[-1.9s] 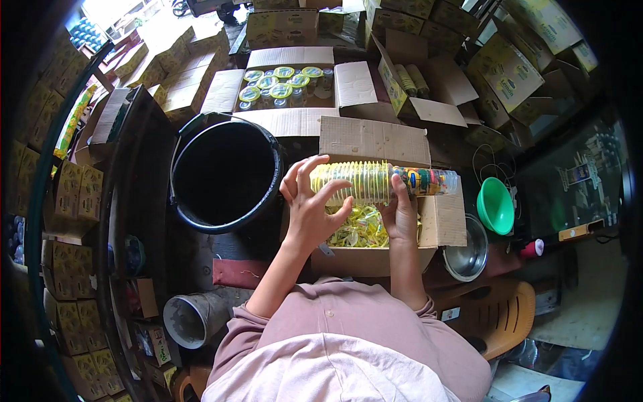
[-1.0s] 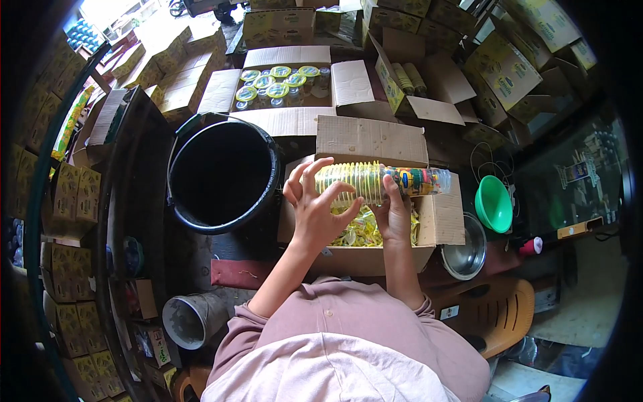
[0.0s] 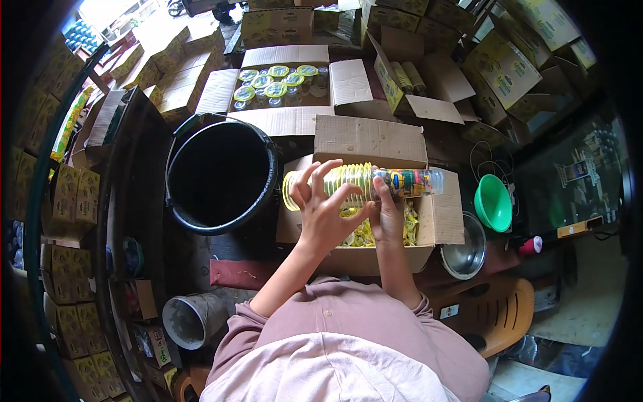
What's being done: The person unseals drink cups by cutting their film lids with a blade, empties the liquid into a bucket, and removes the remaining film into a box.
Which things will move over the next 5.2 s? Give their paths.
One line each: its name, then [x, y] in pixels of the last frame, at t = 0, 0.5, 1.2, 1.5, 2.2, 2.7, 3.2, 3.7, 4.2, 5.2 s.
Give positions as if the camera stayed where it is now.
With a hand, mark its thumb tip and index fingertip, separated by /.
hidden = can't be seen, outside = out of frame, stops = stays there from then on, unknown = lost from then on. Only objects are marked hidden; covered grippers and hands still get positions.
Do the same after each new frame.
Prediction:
stack of empty yellow-rimmed plastic cups: [364, 185] [369, 180] [387, 99] stops
clear lemon drink cup: [293, 95] [293, 95] [293, 95] [293, 95] [293, 97] [309, 75] [239, 203] [214, 190] [211, 195] [209, 192]
flat metal blade: [319, 251] [319, 251] [319, 251] [319, 251] [319, 251] [319, 251] [316, 241] [313, 231] [248, 168] [222, 181]
yellow printed film lid: hidden hidden hidden hidden hidden [307, 80] [225, 178] [204, 179] [215, 188] [214, 186]
left hand: [364, 205]/[356, 199] [347, 200]/[337, 184] [233, 165]/[224, 160] [236, 163]/[228, 159] [245, 161]/[233, 159] [246, 165]/[235, 157] [219, 189]/[243, 175] [221, 182]/[210, 172] [238, 193]/[210, 174] [233, 192]/[204, 176]
right hand: [376, 180]/[387, 169] [386, 175]/[388, 168] [377, 97]/[393, 95] [380, 95]/[404, 89] [291, 100]/[297, 93] [312, 81]/[320, 76] [267, 230]/[249, 221] [314, 241]/[318, 219] [249, 183]/[238, 165] [223, 190]/[211, 180]

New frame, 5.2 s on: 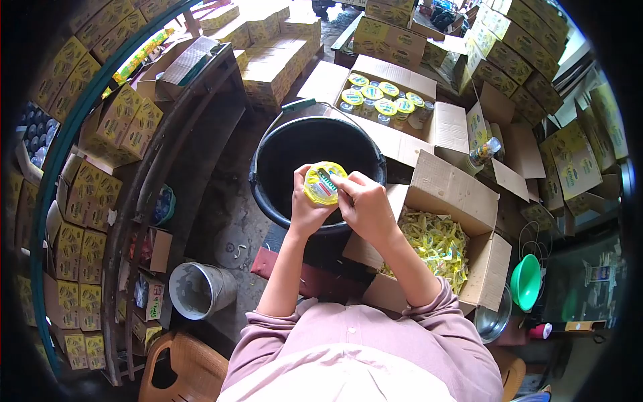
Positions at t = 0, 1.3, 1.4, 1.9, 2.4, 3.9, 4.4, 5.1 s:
clear lemon drink cup: [323, 189] [329, 192] [329, 192] [330, 192] [332, 192] [302, 168] [295, 134] [311, 167]
flat metal blade: [329, 180] [333, 182] [332, 183] [331, 184] [334, 184] [416, 224] [426, 228] [431, 232]
yellow printed film lid: [325, 183] [331, 185] [331, 186] [332, 186] [334, 186] [325, 176] [325, 140] [334, 166]
left hand: [345, 198]/[317, 168] [345, 204]/[334, 172] [345, 203]/[333, 172] [345, 205]/[335, 174] [345, 204]/[337, 174] [310, 185]/[316, 169] [309, 151]/[311, 128] [324, 191]/[315, 172]
right hand: [342, 193]/[333, 177] [359, 184]/[339, 181] [358, 185]/[337, 184] [358, 187]/[336, 187] [360, 184]/[341, 185] [425, 236]/[425, 225] [434, 240]/[436, 227] [437, 244]/[440, 233]

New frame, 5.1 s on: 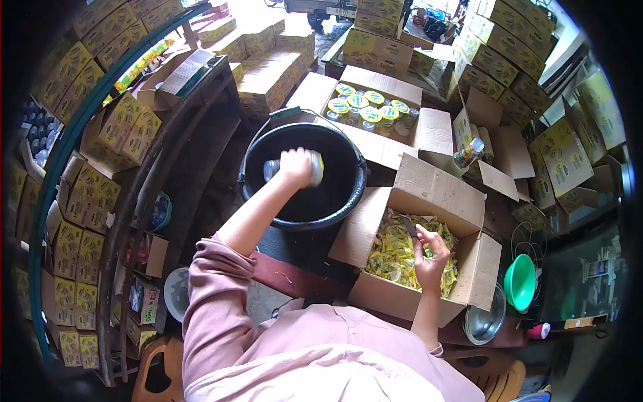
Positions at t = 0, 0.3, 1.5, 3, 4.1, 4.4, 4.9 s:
clear lemon drink cup: [294, 170] [286, 197] [289, 187] [309, 184] [315, 200] [316, 205] [314, 206]
flat metal blade: [410, 227] [407, 231] [404, 228] [371, 190] [331, 190] [333, 193] [333, 186]
yellow printed film lid: [318, 169] [305, 202] [309, 189] [314, 171] [322, 187] stops
left hand: [308, 193]/[300, 175] [299, 205]/[293, 192] [305, 205]/[297, 188] [324, 191]/[308, 166] [332, 207]/[316, 175] [337, 215]/[324, 180] [329, 219]/[331, 187]
right hand: [416, 239]/[418, 227] [413, 241]/[415, 228] [412, 240]/[414, 226] [374, 204]/[377, 187] [359, 192]/[345, 176] [354, 194]/[345, 164] [348, 186]/[338, 160]

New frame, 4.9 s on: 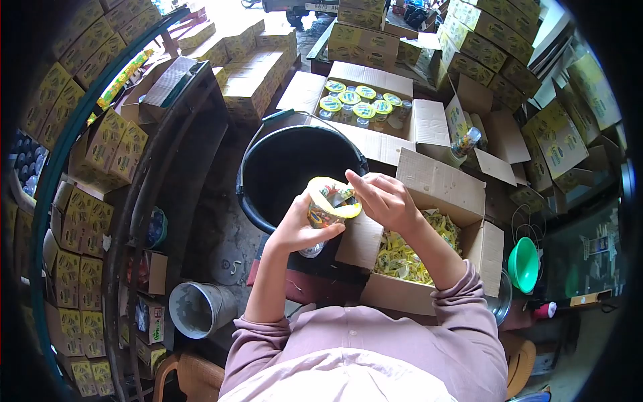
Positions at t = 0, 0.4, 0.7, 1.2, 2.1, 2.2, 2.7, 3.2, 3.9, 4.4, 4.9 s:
clear lemon drink cup: [323, 216] [323, 203] [326, 192] [326, 199] [321, 220] [324, 216] [329, 205] [333, 232] [336, 239] [352, 244] [349, 234]
flat metal blade: [344, 195] [337, 181] [330, 183] [330, 190] [347, 176] [346, 175] [350, 178] [358, 172] [359, 174] [383, 181] [437, 244]
yellow printed film lid: [335, 196] [333, 180] [329, 184] [330, 189] [333, 194] [334, 194] [337, 194] [345, 208] [355, 209] [395, 203] hidden
left hand: [341, 229]/[339, 195] [339, 204]/[331, 173] [348, 197]/[325, 169] [344, 208]/[333, 182] [324, 222]/[337, 190] [328, 219]/[336, 184] [342, 218]/[341, 189] [341, 244]/[356, 227] [318, 232]/[363, 238] [327, 231]/[375, 238] [331, 204]/[371, 201]
right hand: [358, 193]/[347, 168] [356, 179]/[344, 150] [353, 179]/[339, 152] [355, 184]/[341, 158] [351, 185]/[340, 157] [354, 182]/[342, 153] [353, 187]/[341, 158] [353, 197]/[343, 172] [352, 205]/[349, 194] [396, 183]/[394, 175] [454, 267]/[452, 235]

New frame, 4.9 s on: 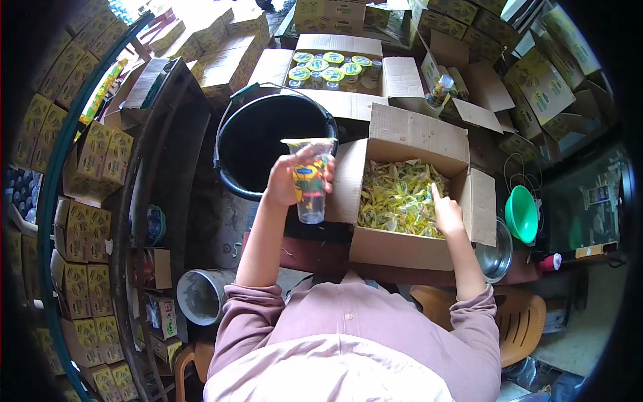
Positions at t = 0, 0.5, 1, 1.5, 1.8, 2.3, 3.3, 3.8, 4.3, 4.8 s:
clear lemon drink cup: [310, 181] [268, 154] [281, 145] [365, 159] [390, 179] [407, 191] [417, 194] [416, 199] [431, 201] [426, 188]
flat metal blade: [412, 186] [449, 223] [458, 220] [447, 190] [442, 182] [446, 181] [455, 177] stops
left hand: [287, 154]/[328, 147] [253, 158]/[262, 142] [258, 153]/[278, 134] [389, 168]/[359, 147] [415, 187]/[391, 162] [432, 206]/[400, 166] [437, 210]/[412, 169] [434, 219]/[416, 177] [448, 233]/[430, 179] [443, 209]/[424, 166]
right hand: [442, 215]/[434, 182] [444, 235]/[452, 214] [454, 229]/[460, 214] [445, 199]/[447, 185] [441, 192]/[443, 180] [445, 192]/[454, 186] [452, 190]/[461, 183] [452, 190]/[460, 182] [454, 190]/[462, 181] [451, 191]/[461, 186]

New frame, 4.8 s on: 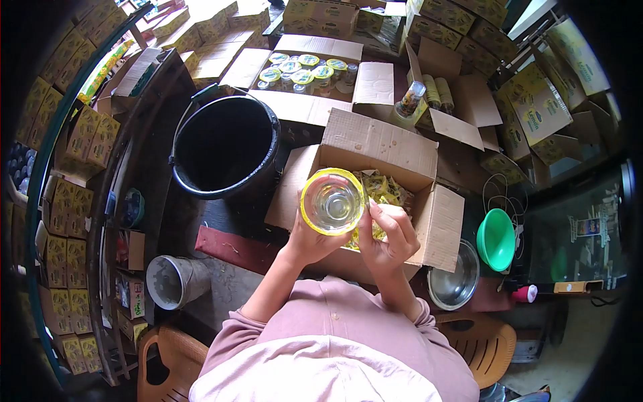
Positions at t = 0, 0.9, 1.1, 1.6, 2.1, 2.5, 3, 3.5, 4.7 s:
clear lemon drink cup: [334, 203] [333, 208] [333, 205] [337, 211] [338, 212] [340, 216] [336, 211] [340, 217] [342, 219]
flat metal blade: [367, 193] [367, 192] [366, 191] [372, 192] [372, 193] [375, 194] [376, 203] [375, 195] [371, 201]
left hand: [358, 228]/[331, 179] [352, 233]/[335, 183] [352, 230]/[333, 179] [347, 236]/[342, 187] [352, 240]/[343, 190] [345, 242]/[349, 195] [342, 237]/[344, 187] [346, 244]/[349, 194] [339, 244]/[348, 202]
right hand: [364, 209]/[369, 205] [368, 205]/[373, 203] [366, 208]/[372, 205] [371, 207]/[379, 203] [371, 208]/[376, 203] [373, 208]/[381, 203] [373, 214]/[380, 214] [373, 211]/[379, 208] [372, 212]/[376, 207]

